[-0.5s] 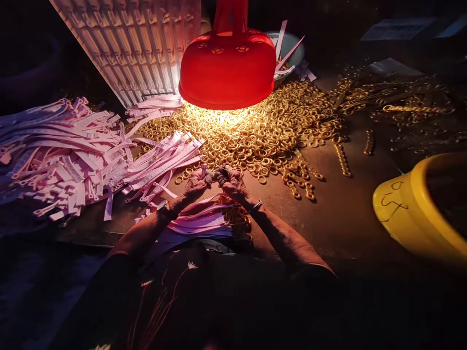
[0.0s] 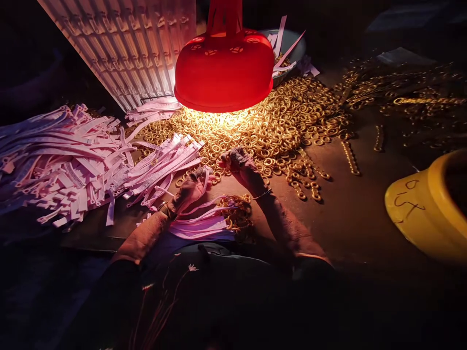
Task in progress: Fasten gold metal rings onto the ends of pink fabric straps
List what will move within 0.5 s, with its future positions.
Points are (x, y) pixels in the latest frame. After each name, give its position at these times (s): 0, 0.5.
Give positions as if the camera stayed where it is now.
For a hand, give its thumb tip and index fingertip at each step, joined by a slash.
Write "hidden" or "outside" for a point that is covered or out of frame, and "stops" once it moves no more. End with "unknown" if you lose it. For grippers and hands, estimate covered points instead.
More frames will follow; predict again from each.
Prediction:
pink fabric strap: (204, 185) (199, 193)
gold metal ring: (223, 161) (214, 174)
left hand: (208, 165)/(211, 168) (218, 171)/(206, 179)
right hand: (226, 150)/(222, 161) (210, 162)/(212, 167)

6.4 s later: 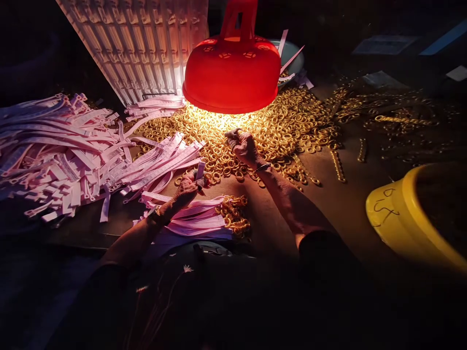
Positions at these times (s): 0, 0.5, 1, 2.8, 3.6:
pink fabric strap: hidden (208, 174) (200, 169) (209, 182) (215, 213)
gold metal ring: (229, 139) (219, 175) (214, 176) (221, 176) (225, 216)
right hand: (225, 137)/(221, 137) (216, 173)/(224, 171) (216, 174)/(221, 175) (212, 164)/(217, 169) unknown

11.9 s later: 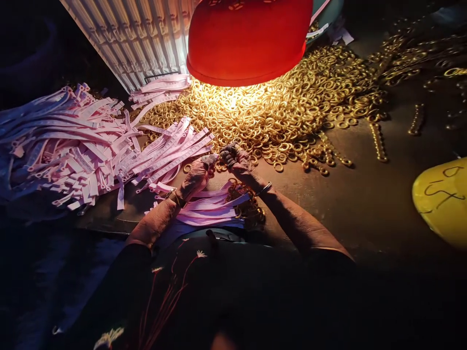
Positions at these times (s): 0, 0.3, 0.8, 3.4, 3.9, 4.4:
pink fabric strap: hidden hidden hidden hidden (165, 178) (209, 175)
left hand: (217, 150)/(215, 158) (225, 154)/(216, 165) (230, 160)/(215, 168) unknown
right hand: (218, 149)/(219, 156) (220, 150)/(223, 157) (220, 158)/(221, 160) (293, 164)/(293, 175) (244, 162)/(240, 159) (217, 162)/(216, 161)

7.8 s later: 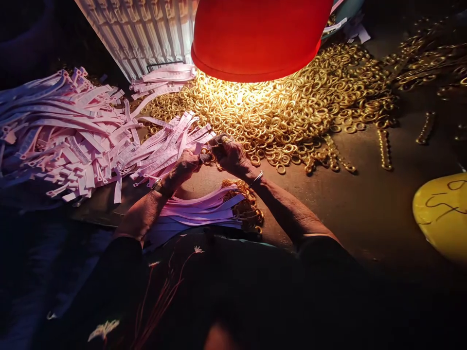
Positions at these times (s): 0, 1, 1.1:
left hand: (217, 155)/(201, 160) (219, 167)/(205, 169) (220, 170)/(207, 172)
right hand: (212, 149)/(209, 147) (205, 151)/(208, 153) (208, 157)/(211, 158)

